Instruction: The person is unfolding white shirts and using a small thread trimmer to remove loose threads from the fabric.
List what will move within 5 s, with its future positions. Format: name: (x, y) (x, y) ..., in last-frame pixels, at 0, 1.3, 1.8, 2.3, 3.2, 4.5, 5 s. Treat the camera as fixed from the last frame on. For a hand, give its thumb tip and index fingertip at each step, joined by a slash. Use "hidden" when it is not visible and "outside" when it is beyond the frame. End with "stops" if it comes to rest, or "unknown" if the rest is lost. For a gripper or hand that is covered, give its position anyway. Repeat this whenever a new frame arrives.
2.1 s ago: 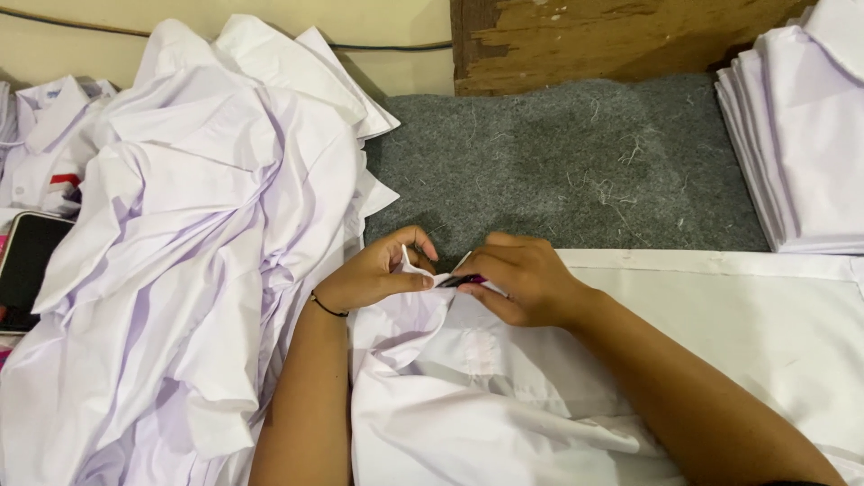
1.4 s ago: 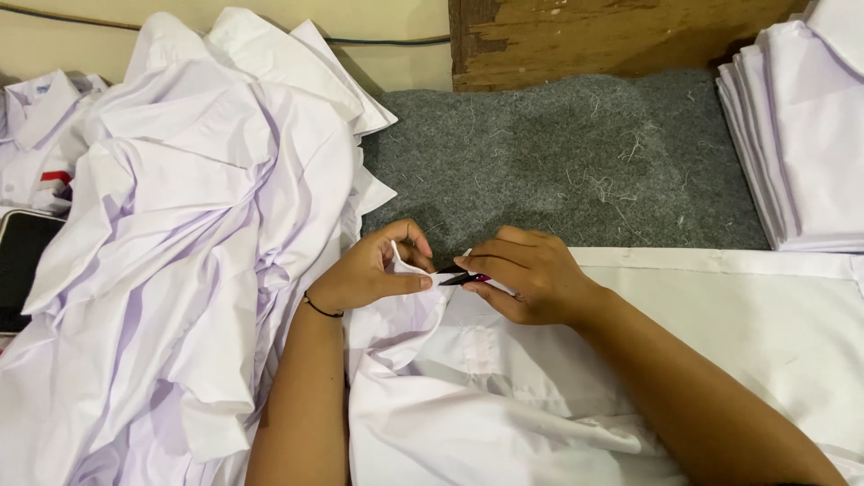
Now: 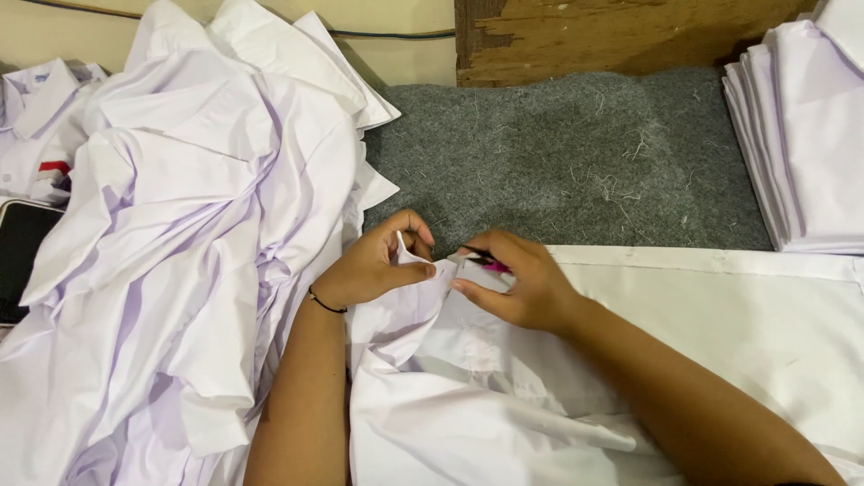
pink and black thread trimmer: (490, 262) (486, 252) (473, 274) (465, 277) (457, 287) (472, 268) (542, 199)
left hand: (435, 269)/(430, 242) (432, 269)/(435, 239) (430, 276)/(435, 239) (431, 276)/(436, 241) (430, 286)/(445, 236) (429, 276)/(427, 243) (423, 270)/(428, 238)
right hand: (458, 283)/(459, 252) (467, 254)/(468, 246) (462, 278)/(469, 266) (461, 281)/(465, 272) (455, 289)/(460, 284) (437, 292)/(446, 266) (517, 190)/(511, 201)

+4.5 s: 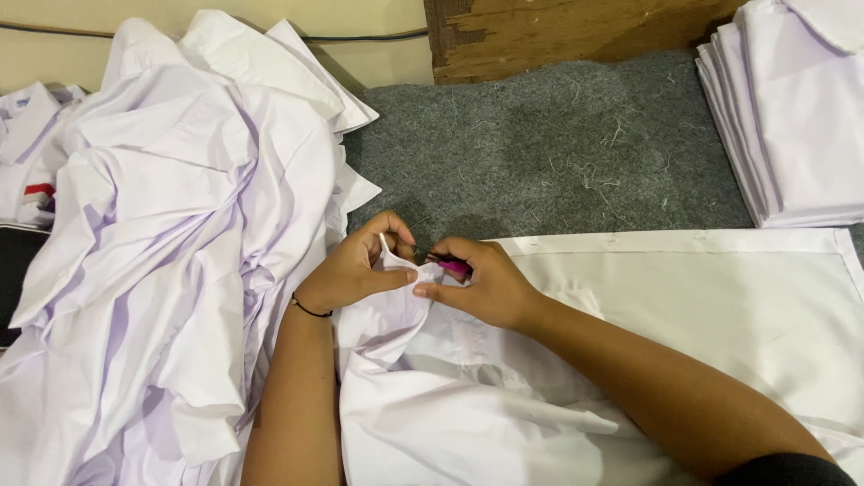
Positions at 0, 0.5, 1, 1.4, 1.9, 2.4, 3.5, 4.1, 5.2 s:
pink and black thread trimmer: (454, 265) (519, 192) (495, 225) (519, 217) (556, 242) (546, 247) (529, 261) stops
white shirt: (571, 362) (572, 366) (596, 383) (607, 394) (616, 399) (617, 380) (621, 370) stops
left hand: (412, 275)/(409, 242) (406, 270)/(409, 238) (407, 260)/(398, 233) (451, 258)/(467, 215) (513, 277)/(506, 252) (503, 267)/(503, 256) (491, 257)/(489, 245) (492, 256)/(488, 244) (487, 239)/(490, 244)
right hand: (420, 291)/(428, 264) (494, 185)/(488, 196) (475, 253)/(487, 237) (501, 247)/(507, 235) (536, 254)/(545, 249) (523, 252)/(538, 256) (527, 266)/(528, 271) stops

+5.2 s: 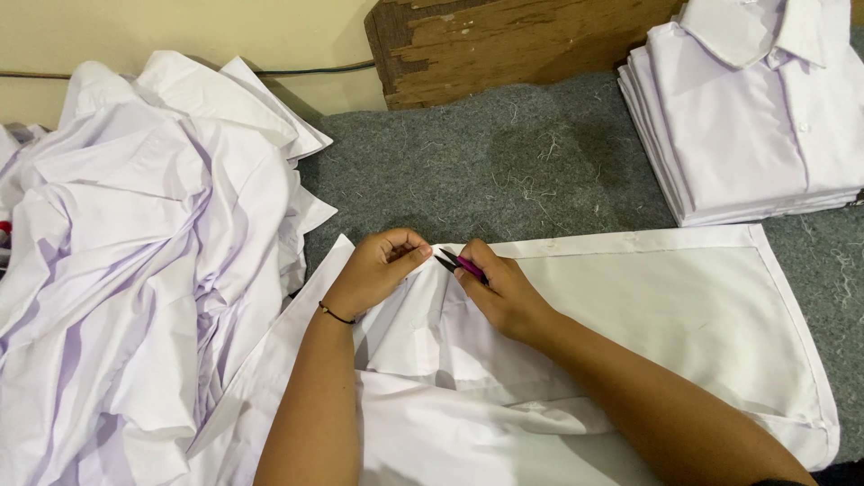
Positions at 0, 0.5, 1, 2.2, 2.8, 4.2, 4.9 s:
pink and black thread trimmer: (466, 266) (465, 267) (466, 265) (463, 265) (459, 275) (462, 285) (471, 277)
left hand: (427, 251)/(430, 256) (426, 248)/(432, 254) (428, 251)/(431, 256) (424, 246)/(433, 253) (430, 249)/(431, 252) (435, 266)/(433, 260) (432, 270)/(431, 264)
right hand: (466, 272)/(465, 276) (465, 273)/(466, 278) (466, 272)/(461, 279) (460, 273)/(457, 278) (453, 279)/(454, 280) (465, 260)/(449, 279) (470, 250)/(454, 274)

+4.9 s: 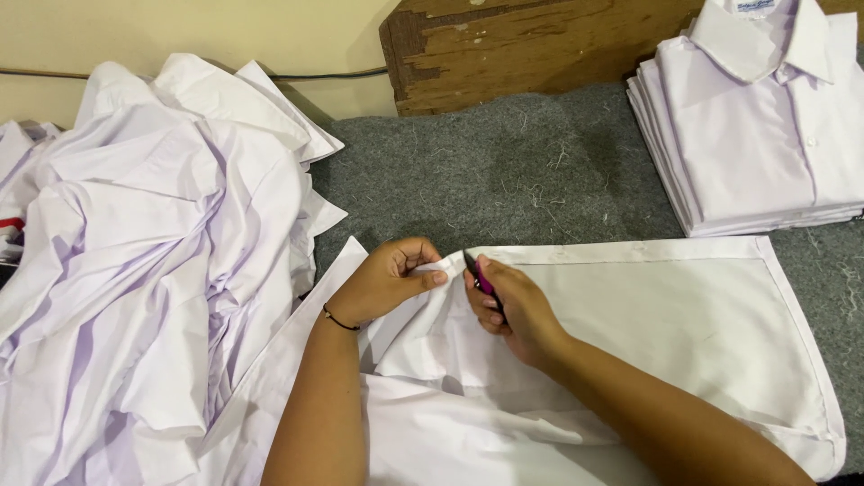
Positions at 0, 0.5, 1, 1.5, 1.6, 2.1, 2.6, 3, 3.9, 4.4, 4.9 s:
pink and black thread trimmer: (483, 283) (495, 263) (491, 270) (508, 245) (500, 260) (487, 270) (479, 277) (484, 272) (475, 276) stops
left hand: (444, 275)/(443, 269) (448, 272)/(445, 251) (450, 276)/(446, 250) (450, 273)/(451, 253) (453, 285)/(455, 259) (450, 285)/(444, 252) (448, 267)/(445, 249) (440, 262)/(445, 252) (458, 287)/(456, 261) stops
right hand: (483, 257)/(466, 280) (464, 272)/(464, 254) (461, 269)/(465, 265) (485, 243)/(481, 247) (471, 257)/(474, 258) (461, 272)/(460, 267) (460, 271)/(459, 272) (465, 268)/(466, 268) (461, 274)/(460, 269) (460, 274)/(460, 272) (459, 277)/(456, 266)

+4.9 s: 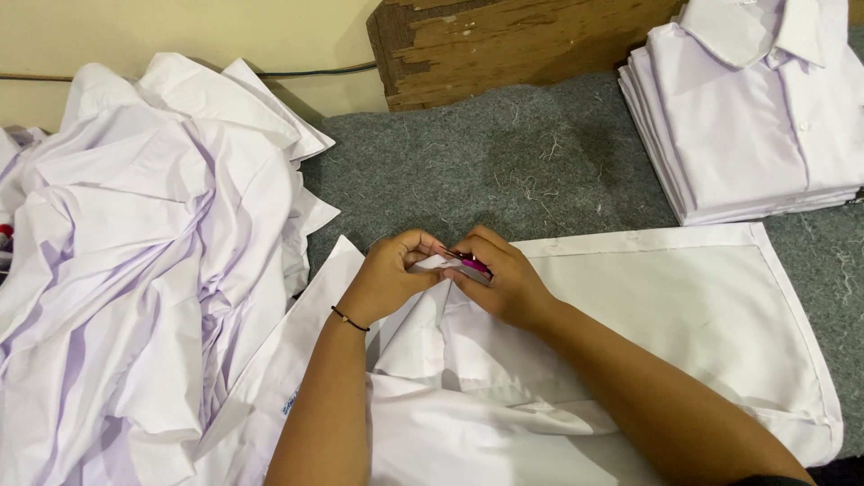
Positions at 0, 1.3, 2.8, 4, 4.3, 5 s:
right hand: (454, 271)/(451, 259) (452, 266)/(454, 250) (462, 270)/(462, 252) (457, 267)/(457, 260) (462, 254)/(461, 245) (465, 265)/(466, 252)

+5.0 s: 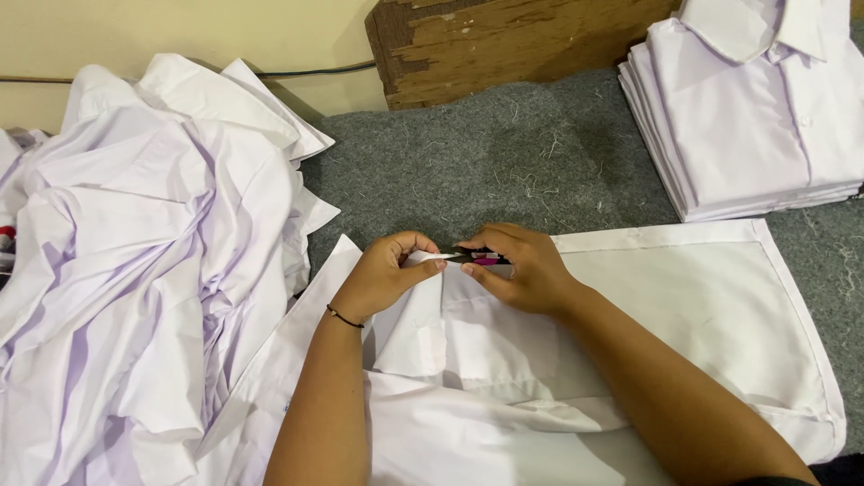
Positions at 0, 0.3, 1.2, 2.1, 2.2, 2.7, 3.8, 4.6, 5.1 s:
pink and black thread trimmer: (479, 258) (480, 258) (477, 259) (484, 257) (481, 257) (481, 255) (470, 262) (489, 244) (495, 236)
right hand: (464, 264)/(466, 251) (466, 263)/(467, 250) (464, 262)/(464, 255) (465, 262)/(467, 253) (466, 264)/(467, 254) (465, 260)/(467, 252) (459, 268)/(461, 257) (469, 250)/(472, 234) (482, 233)/(476, 219)

